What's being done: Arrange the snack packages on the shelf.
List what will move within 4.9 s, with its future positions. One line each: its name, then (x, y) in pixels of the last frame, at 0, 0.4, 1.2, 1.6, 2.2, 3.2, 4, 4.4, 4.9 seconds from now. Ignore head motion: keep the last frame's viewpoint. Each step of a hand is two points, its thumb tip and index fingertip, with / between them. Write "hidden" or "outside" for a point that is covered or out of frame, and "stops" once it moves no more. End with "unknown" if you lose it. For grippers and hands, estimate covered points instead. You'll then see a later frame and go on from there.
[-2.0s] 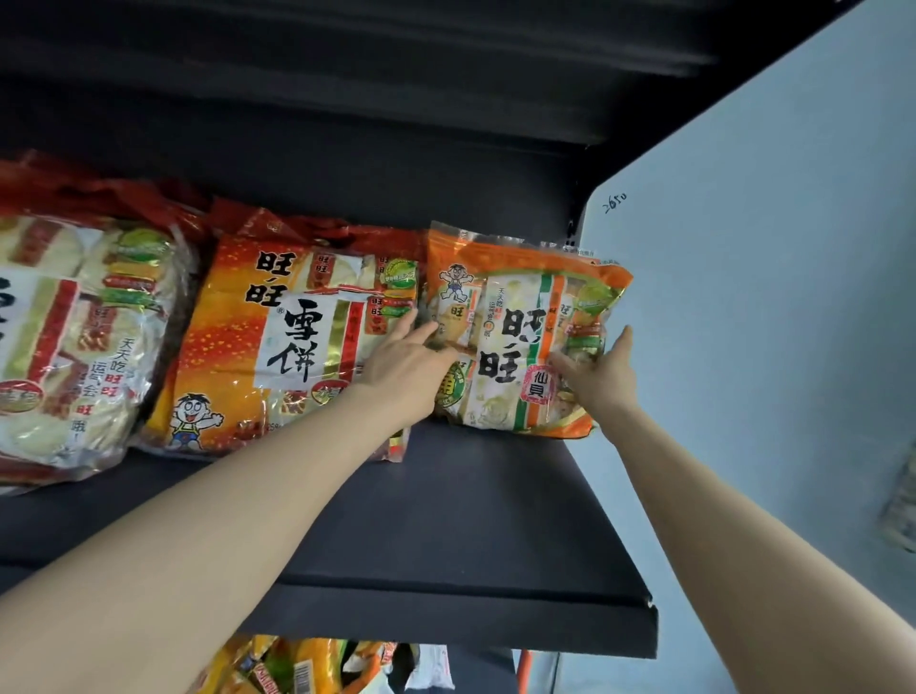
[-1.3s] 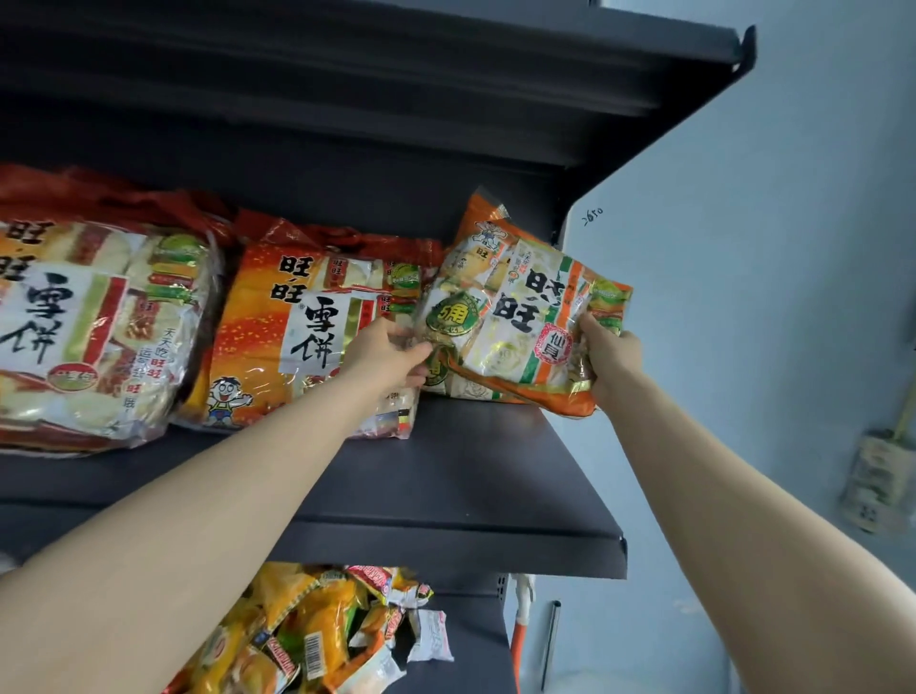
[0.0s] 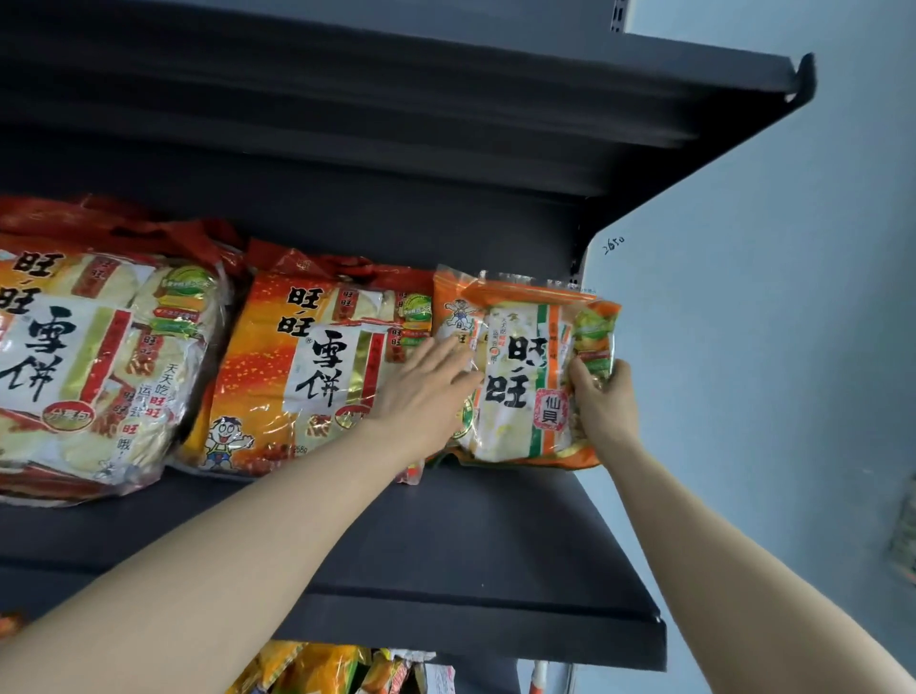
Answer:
orange and white senbei cracker pack: (524, 375) (515, 373) (507, 363) (496, 359) (496, 359) (513, 356) (513, 368) stops
medium red snow cracker bag: (318, 365) (318, 365) (323, 367) (333, 355) (344, 337) (329, 337) (341, 337) (325, 341) (325, 341)
left hand: (458, 410)/(485, 360) (480, 440)/(499, 328) (389, 441)/(362, 320) (297, 462)/(295, 338) (318, 434)/(313, 316) (379, 410)/(371, 299) (345, 409)/(339, 319) (57, 408)/(43, 265) outside
right hand: (576, 359)/(594, 369) (499, 386)/(531, 335) (419, 389)/(432, 321) (317, 446)/(329, 345) (338, 311)/(351, 279) (440, 321)/(460, 282) (399, 344)/(414, 301) (111, 358)/(140, 292) (13, 430)/(35, 317)

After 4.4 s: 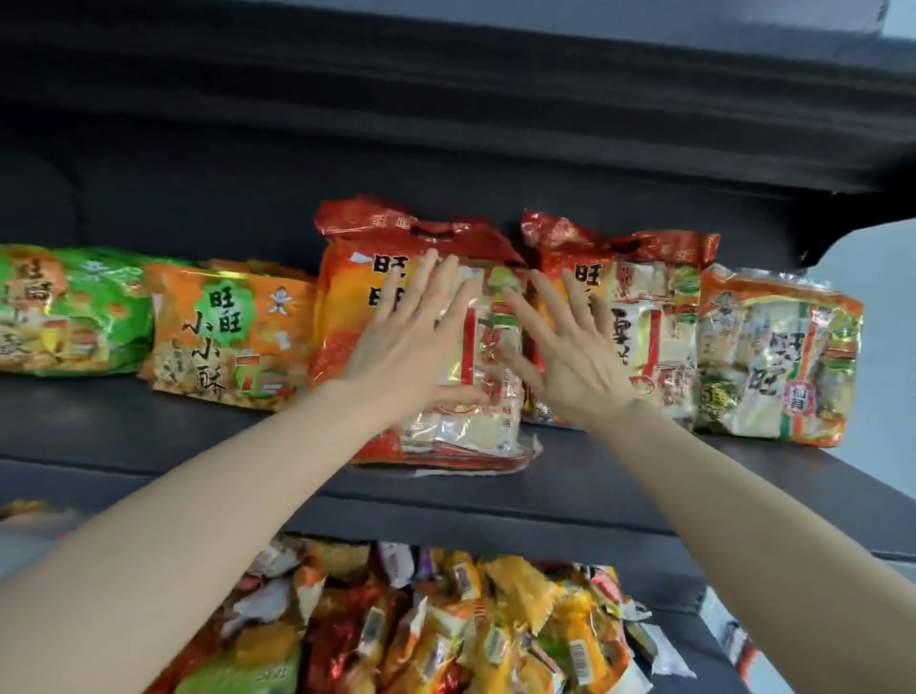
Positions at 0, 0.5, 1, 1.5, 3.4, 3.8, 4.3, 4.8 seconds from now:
large red snow cracker bag: (422, 343) (415, 335) (429, 325) (433, 327) (413, 317) stops
left hand: (492, 392)/(466, 269) (385, 424)/(382, 301) (391, 395)/(384, 297) (380, 402)/(402, 309) (383, 379)/(371, 258) (384, 308)/(352, 189) (371, 394)/(388, 272) (353, 395)/(369, 291)
right hand: (505, 349)/(512, 291) (400, 410)/(414, 313) (406, 360)/(421, 301) (524, 214)/(532, 217) (436, 314)/(511, 241) (428, 278)/(511, 190) (400, 363)/(426, 270) (392, 333)/(419, 277)

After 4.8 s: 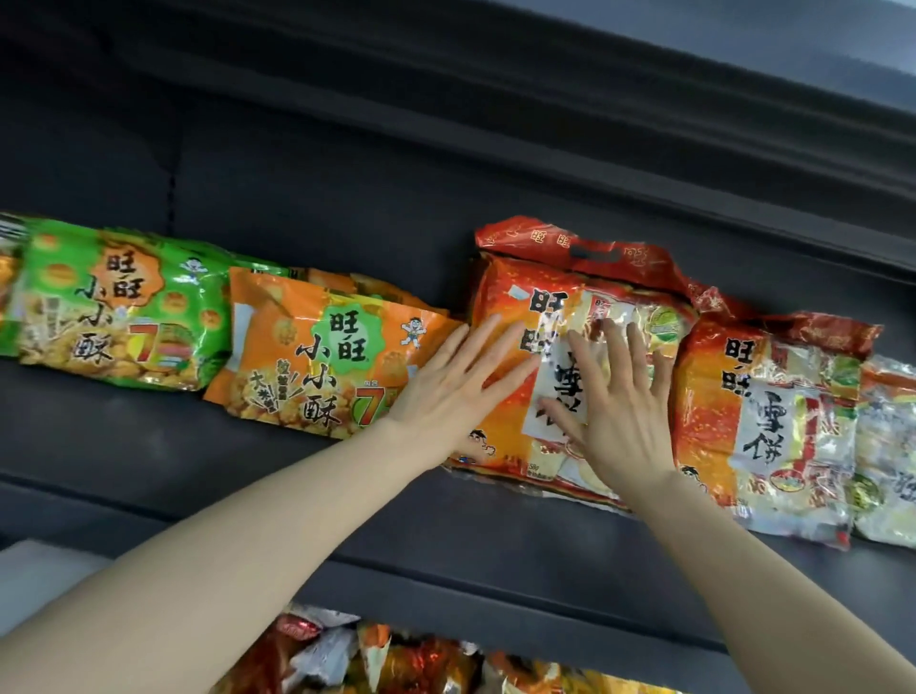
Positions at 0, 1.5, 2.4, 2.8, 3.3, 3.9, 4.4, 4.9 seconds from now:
large red snow cracker bag: (570, 375) (596, 384) stops
orange mini rice crisp bag: (332, 358) (351, 368) (329, 362) (325, 361) (333, 364) (331, 356) (344, 351) (345, 359)
left hand: (486, 454)/(531, 346) (352, 255)/(365, 250) (322, 304)/(329, 295) (300, 296)/(269, 293) (314, 320)/(332, 276) (297, 409)/(318, 295) (307, 405)/(323, 293) (142, 361)/(149, 227)
right hand: (544, 393)/(577, 333) (370, 270)/(384, 277) (364, 291)/(391, 304) (376, 290)/(405, 325) (357, 278)/(388, 296) (340, 405)/(363, 311) (353, 405)/(368, 315) (245, 354)/(255, 266)

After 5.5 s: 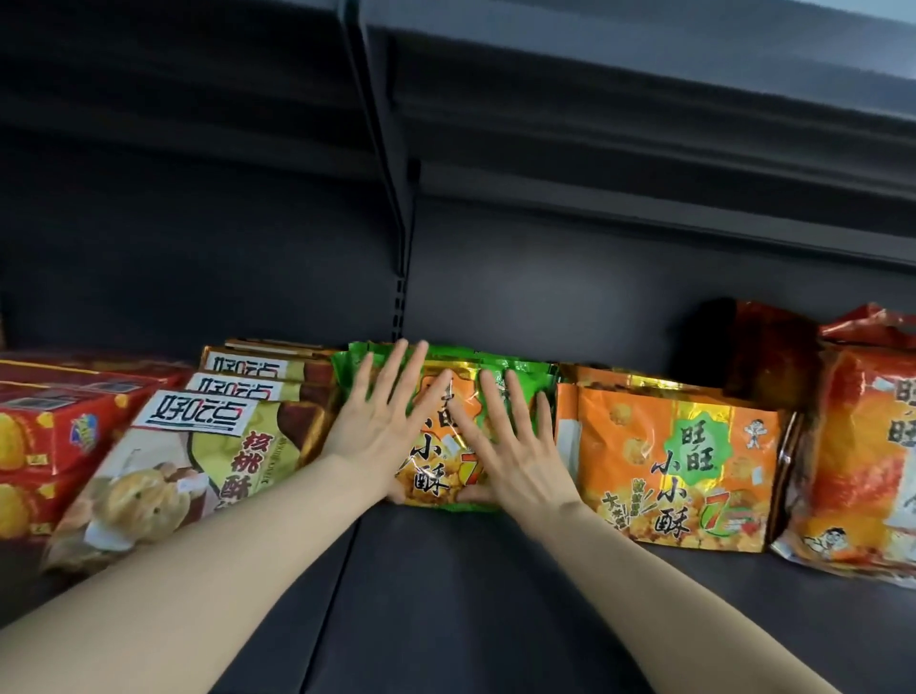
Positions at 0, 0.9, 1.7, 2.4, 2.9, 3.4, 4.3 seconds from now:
left hand: (415, 494)/(439, 360) (437, 428)/(436, 368) (410, 418)/(423, 348) (469, 456)/(479, 338) (499, 484)/(501, 368) (479, 518)/(529, 401) (438, 511)/(500, 424)
right hand: (459, 502)/(461, 394) (437, 400)/(470, 375) (439, 399)/(471, 356) (558, 364)/(593, 356) (641, 414)/(668, 405) (584, 484)/(581, 425) (564, 502)/(556, 508)

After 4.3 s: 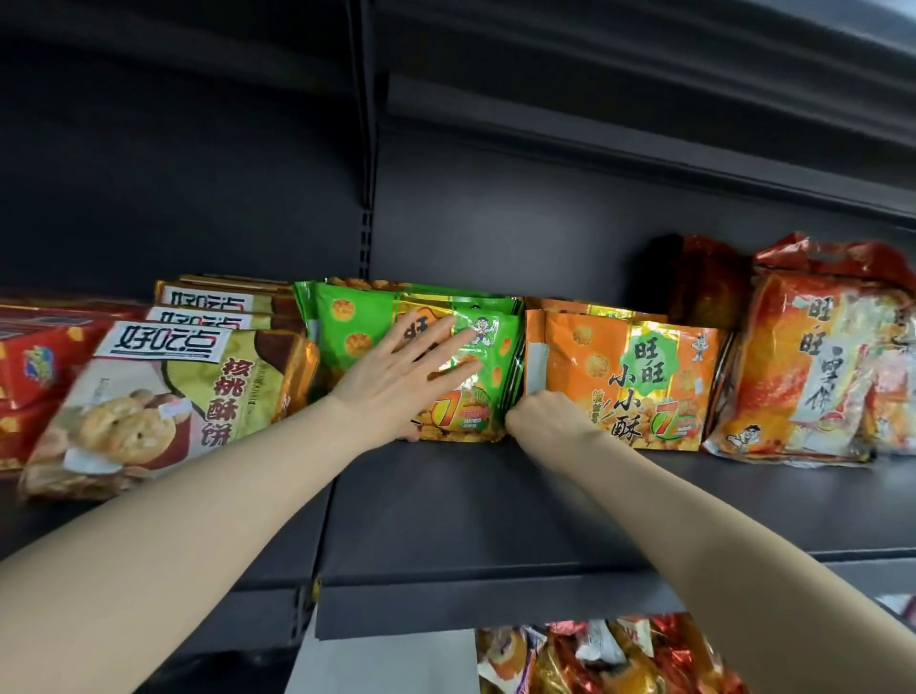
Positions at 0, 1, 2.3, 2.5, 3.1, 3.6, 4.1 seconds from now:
walnut cookie pack: (165, 408) (165, 408) (199, 371) (187, 377) (221, 387) (192, 376) (195, 373)
left hand: (418, 433)/(475, 348) (358, 403)/(361, 296) (205, 398)/(184, 292) (173, 406)/(186, 250) (186, 277)/(198, 279) (152, 414)/(194, 268) (173, 404)/(179, 271)
right hand: (532, 419)/(524, 426) (436, 387)/(446, 342) (202, 429)/(229, 317) (240, 277)/(271, 237) (238, 262)/(254, 271) (185, 362)/(238, 301) (197, 388)/(230, 291)

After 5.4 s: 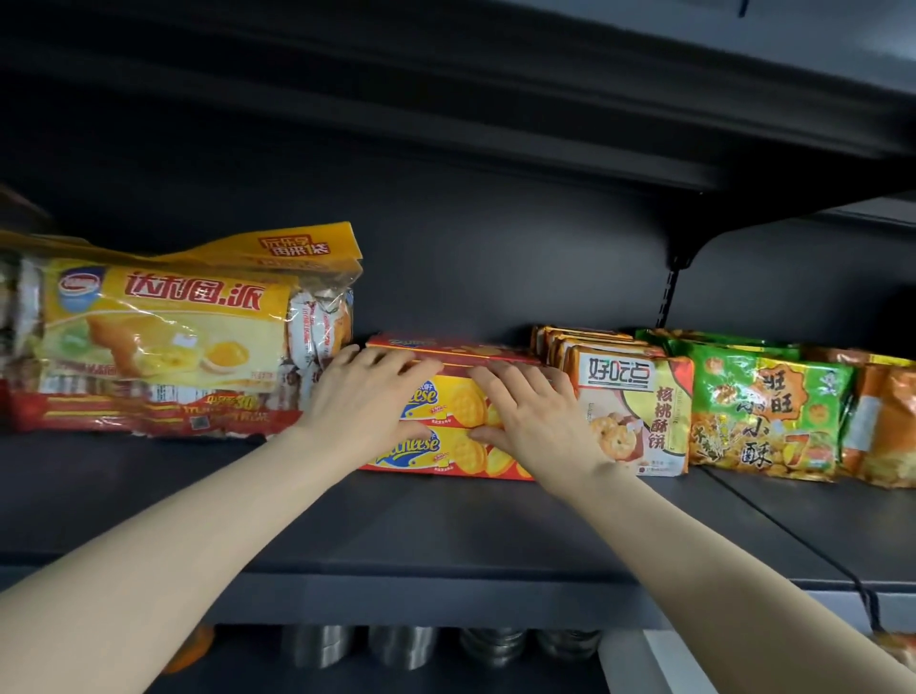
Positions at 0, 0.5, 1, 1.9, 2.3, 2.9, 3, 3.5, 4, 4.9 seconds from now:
yellow and red Zecheese box: (447, 398) (452, 411) (450, 418) (456, 404) (451, 401) (458, 403) (458, 402) (452, 400) (462, 404) (462, 404)
yellow egg pie bag: (172, 343) (172, 343) (172, 343) (172, 343) (172, 343) (172, 343) (172, 343) (172, 343) (172, 343) (233, 343)
left hand: (437, 431)/(435, 356) (456, 328)/(425, 320) (440, 345)/(411, 330) (442, 365)/(402, 324) (407, 470)/(448, 357) (375, 398)/(377, 337) (373, 392)/(375, 333) (381, 424)/(369, 333) (191, 355)/(173, 271) (176, 412)/(172, 293)
right hand: (474, 433)/(484, 375) (498, 330)/(500, 325) (466, 334)/(473, 330) (492, 372)/(512, 341) (514, 473)/(490, 399) (539, 421)/(534, 375) (535, 416)/(531, 373) (512, 465)/(486, 401) (355, 343)/(345, 285) (249, 410)/(218, 317)

